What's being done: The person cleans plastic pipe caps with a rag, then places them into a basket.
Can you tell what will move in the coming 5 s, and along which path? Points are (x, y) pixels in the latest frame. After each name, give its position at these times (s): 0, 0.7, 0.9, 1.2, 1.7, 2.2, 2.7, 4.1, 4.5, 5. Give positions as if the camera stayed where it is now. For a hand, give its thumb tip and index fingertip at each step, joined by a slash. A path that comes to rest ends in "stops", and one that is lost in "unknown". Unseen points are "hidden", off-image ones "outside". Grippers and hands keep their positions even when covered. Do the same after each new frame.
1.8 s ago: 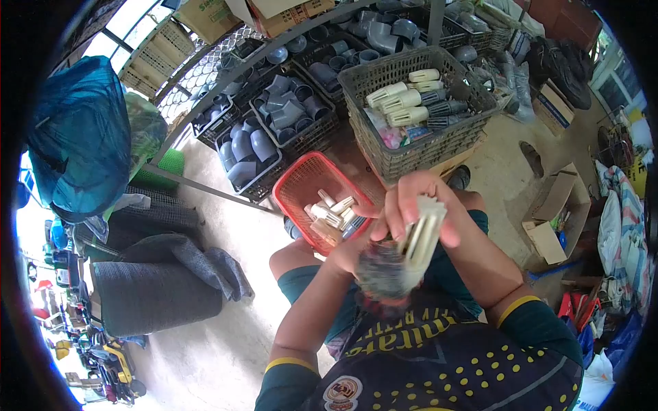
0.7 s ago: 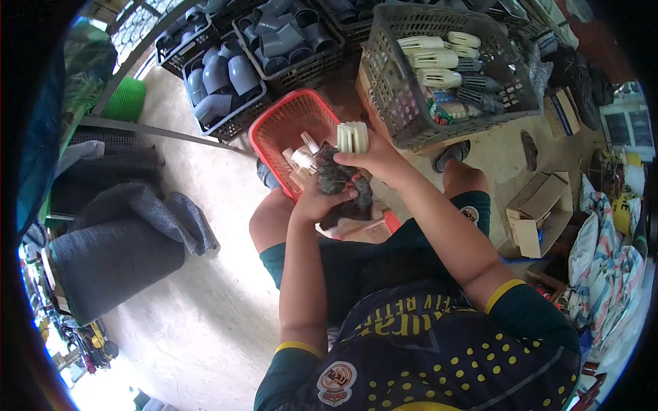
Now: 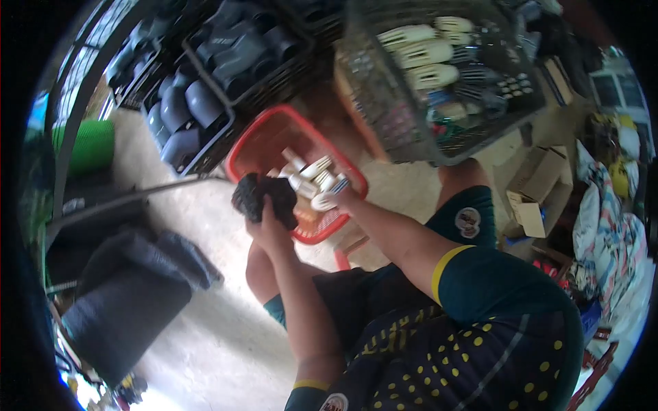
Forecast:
dark patterned rag: (264, 199) (242, 274) (264, 369) (281, 366) (456, 352) (459, 354) (461, 389) outside (319, 368) (291, 393)
large gray slotted pipe cap: (481, 98) (476, 88) (471, 96) (504, 85) hidden hidden hidden (472, 319) (532, 356) (523, 309)
left hand: (268, 198)/(257, 190) (230, 301)/(200, 267) (219, 379)/(230, 347) (261, 364)/(261, 341) (465, 371)/(449, 310) (462, 363)/(457, 328) (447, 405)/(459, 367) outside (265, 388)/(271, 371) outside/(217, 391)
right hand: (321, 191)/(327, 185) (481, 109)/(483, 94) (480, 118)/(479, 107) (510, 112)/(518, 77) (441, 353)/(441, 312) (454, 335)/(442, 302) (472, 388)/(449, 368) (474, 334)/(486, 296) (545, 357)/(499, 357) (500, 341)/(511, 288)

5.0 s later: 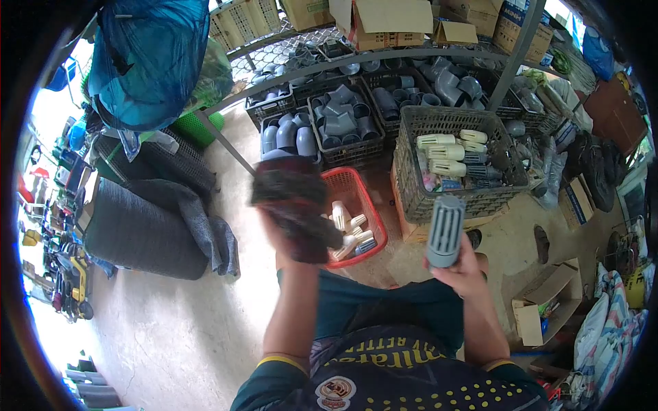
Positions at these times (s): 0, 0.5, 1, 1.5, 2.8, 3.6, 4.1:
dark patterned rag: (294, 206) (395, 255) (376, 238) (406, 242) (386, 238) (377, 252) (335, 213)
large gray slotted pipe cap: (445, 232) (418, 253) (393, 228) (406, 214) (392, 257) (384, 226) (419, 256)
left hand: (251, 203)/(274, 170) (412, 285)/(415, 206) (361, 215)/(382, 206) (387, 215)/(373, 188) (391, 236)/(387, 209) (366, 236)/(383, 213) (306, 202)/(337, 181)
right hand: (434, 271)/(441, 229) (413, 299)/(396, 256) (405, 261)/(413, 220) (412, 247)/(417, 220) (385, 290)/(379, 254) (382, 279)/(394, 236) (440, 294)/(407, 271)

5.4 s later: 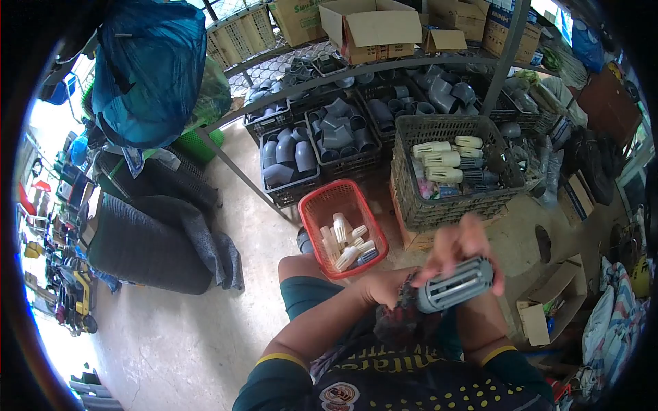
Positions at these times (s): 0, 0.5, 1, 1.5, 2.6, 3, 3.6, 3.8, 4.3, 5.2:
dark patterned rag: (402, 316) (415, 259) (426, 318) (407, 266) (381, 244) (331, 232) (310, 213) (312, 208) (326, 212) (377, 236)
large gray slotted pipe cap: (454, 285) (439, 240) (452, 274) (426, 247) (408, 233) (395, 241) (367, 265) (357, 237) stops
left hand: (409, 319)/(443, 294) (427, 274)/(427, 255) (429, 322)/(449, 292) (418, 284)/(421, 265) (387, 254)/(380, 226) (334, 234)/(331, 222) (303, 211)/(314, 207) (302, 207)/(314, 202) (312, 207)/(324, 203) (376, 234)/(382, 219)
right hand: (498, 291)/(479, 267) (443, 214)/(453, 211) (480, 273)/(467, 262) (419, 229)/(431, 220) (400, 226)/(401, 214) (393, 214)/(385, 217) (362, 248)/(364, 255) (344, 237)/(345, 241) (488, 202)/(490, 204) (391, 219)/(390, 199)

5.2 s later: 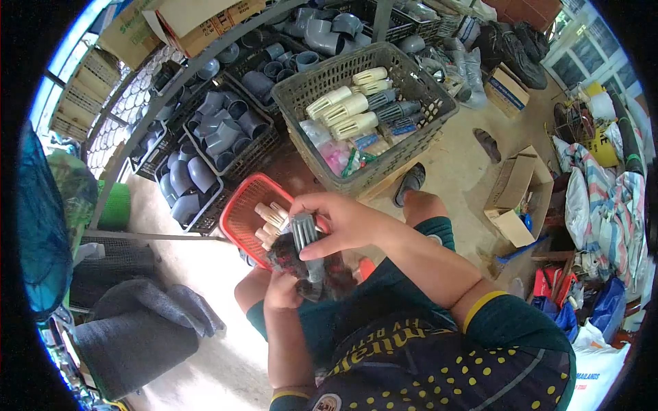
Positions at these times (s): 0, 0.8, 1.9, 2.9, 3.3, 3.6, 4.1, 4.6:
dark patterned rag: (303, 267) (383, 303) (373, 337) (370, 313) (332, 297) (241, 319) (304, 296) (331, 339)
slim gray slotted pipe cap: (307, 245) (406, 242) (368, 306) (358, 269) (414, 244) (355, 264) (362, 283) hidden
left hand: (300, 274)/(300, 236) (378, 349)/(374, 264) (386, 324)/(381, 309) (376, 282)/(367, 264) (340, 289)/(320, 253) (193, 333)/(193, 286) (327, 296)/(311, 269) (334, 359)/(332, 287)
right hand: (306, 257)/(294, 227) (384, 252)/(377, 248) (371, 362)/(371, 345) (330, 287)/(342, 288) (412, 253)/(396, 209) (350, 284)/(336, 223) (348, 287)/(343, 260) (364, 316)/(326, 278)

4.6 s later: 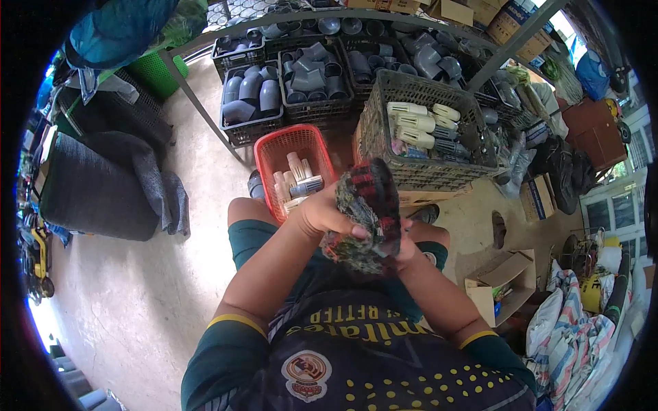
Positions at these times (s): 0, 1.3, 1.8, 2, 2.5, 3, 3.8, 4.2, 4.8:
dark patterned rag: (365, 216) (307, 155) (308, 149) (306, 140) (330, 130) (364, 210) (384, 214) (369, 184) (340, 163)
slim gray slotted pipe cap: hidden hidden hidden (447, 155) (391, 139) (403, 180) (412, 184) (352, 140) (334, 152)
left hand: (361, 230)/(391, 176) (284, 150)/(296, 143) (280, 141)/(297, 136) (268, 135)/(297, 125) (297, 128)/(325, 114) (376, 223)/(389, 190) (404, 229)/(401, 180) (370, 157)/(367, 138) (341, 148)/(340, 138)
right hand: (380, 235)/(360, 197) (453, 147)/(457, 144) (453, 177)/(454, 169) (455, 177)/(452, 171) (384, 156)/(391, 126) (398, 203)/(398, 168) (389, 183)/(394, 189) (421, 174)/(425, 158) (361, 201)/(367, 168)

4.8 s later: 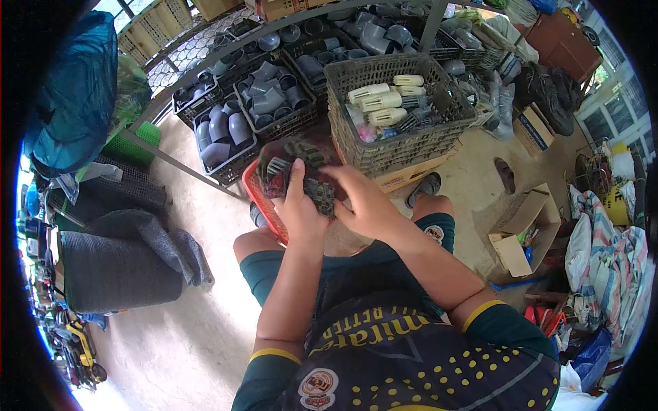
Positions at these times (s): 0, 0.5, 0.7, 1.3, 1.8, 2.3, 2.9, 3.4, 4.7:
dark patterned rag: (300, 177) (305, 184) (322, 185) (248, 202) (275, 181) (339, 182) (285, 177) (262, 201) (325, 198)
slim gray slotted pipe cap: (288, 170) (333, 186) (334, 201) (335, 219) (319, 190) (327, 177) (340, 157) hidden hidden
wide gray slotted pipe cap: (414, 118) (414, 118) (414, 118) (414, 118) (414, 118) (414, 118) (416, 120) (402, 102) hidden
left hand: (295, 163)/(293, 153) (287, 163)/(303, 153) (336, 207)/(332, 176) (228, 199)/(237, 180) (231, 178)/(264, 158) (316, 163)/(327, 150) (305, 166)/(299, 151) (281, 180)/(272, 161) (339, 218)/(338, 163)
right hand: (332, 205)/(326, 171) (346, 199)/(334, 184) (361, 184)/(339, 192) (341, 211)/(341, 221) (324, 193)/(315, 202) (343, 171)/(341, 150) (425, 138)/(422, 127) (411, 111)/(418, 97) (338, 232)/(349, 146)

